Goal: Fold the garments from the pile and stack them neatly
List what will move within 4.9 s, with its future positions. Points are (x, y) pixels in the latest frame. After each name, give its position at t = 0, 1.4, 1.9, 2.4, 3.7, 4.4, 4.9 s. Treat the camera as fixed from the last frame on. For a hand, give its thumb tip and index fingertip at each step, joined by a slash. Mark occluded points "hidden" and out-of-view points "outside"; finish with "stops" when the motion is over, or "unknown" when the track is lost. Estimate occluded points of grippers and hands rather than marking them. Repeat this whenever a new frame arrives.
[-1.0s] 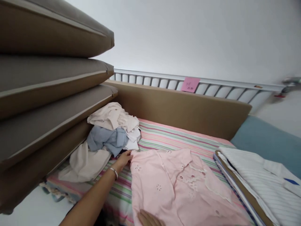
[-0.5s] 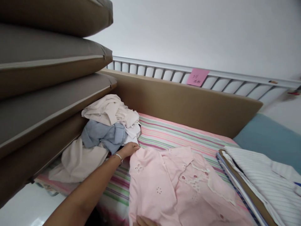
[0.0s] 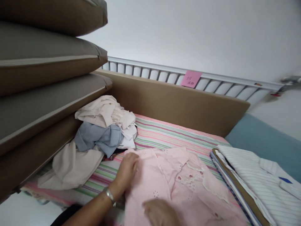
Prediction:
pink embroidered blouse: (173, 185) (159, 169) (161, 171) (167, 175) (175, 195) (167, 189) (158, 195)
left hand: (137, 160)/(140, 159) (164, 210)/(158, 210) (167, 214)/(171, 209) unknown
right hand: (150, 194)/(145, 189) (127, 155)/(131, 155) (128, 150)/(129, 152) (143, 161)/(143, 154) (233, 199)/(231, 191) unknown

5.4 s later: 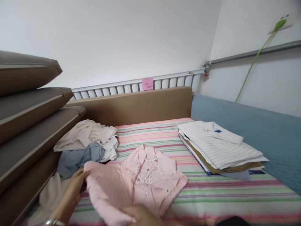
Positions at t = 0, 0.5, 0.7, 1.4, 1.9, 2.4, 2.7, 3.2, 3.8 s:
pink embroidered blouse: (134, 185) (158, 174) (155, 172) (155, 175) (147, 129) (142, 177) (142, 176) stops
left hand: (93, 170)/(92, 167) (148, 139)/(145, 135) (145, 143)/(149, 140) (146, 148)/(147, 147) (121, 126)/(123, 127) (115, 205)/(124, 199) (126, 204)/(131, 194) (162, 179)/(164, 177) (148, 168)/(149, 164)
right hand: (132, 223)/(120, 219) (183, 164)/(177, 162) (178, 160)/(177, 164) (174, 168)/(172, 168) (167, 131)/(164, 130) (176, 192)/(167, 187) (181, 181)/(178, 178) (178, 179)/(173, 177) (169, 169)/(167, 168)

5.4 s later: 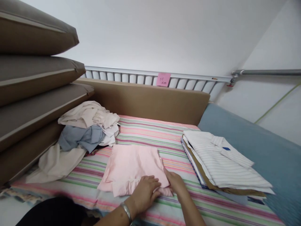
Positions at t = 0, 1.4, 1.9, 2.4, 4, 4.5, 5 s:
pink embroidered blouse: (135, 168) (133, 171) (133, 172) (133, 173) (148, 172) (207, 145) (228, 153)
left hand: (160, 193)/(163, 186) (109, 170)/(108, 172) unknown

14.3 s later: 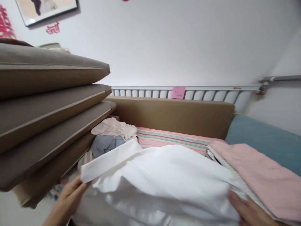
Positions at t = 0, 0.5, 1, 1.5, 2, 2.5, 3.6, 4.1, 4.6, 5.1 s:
white short-sleeved dress: (162, 185) (165, 172) (160, 179) (164, 188) (163, 193) (162, 195) (162, 186) (160, 168) (159, 162) (166, 101)
left hand: (91, 180)/(87, 175) (132, 124)/(132, 121) (126, 187)/(122, 186) (129, 201)/(126, 200) (124, 210)/(124, 204) (124, 203)/(123, 198) (134, 172)/(135, 170) (138, 144)/(140, 139) (137, 135)/(137, 135) (130, 84)/(128, 85)

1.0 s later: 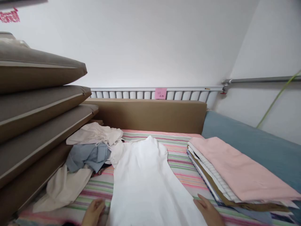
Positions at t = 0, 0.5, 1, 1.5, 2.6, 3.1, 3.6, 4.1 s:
white short-sleeved dress: (146, 185) (149, 195) (150, 200) (148, 203) (148, 193) (146, 173) (145, 166) (145, 105)
left hand: (108, 204)/(104, 202) (111, 221)/(108, 220) outside/(106, 225) (106, 224)/(106, 217) (118, 183)/(119, 180) (124, 149)/(126, 144) (121, 140)/(121, 140) (105, 87)/(104, 88)
right hand: (195, 198)/(193, 197) (201, 205)/(200, 207) unknown

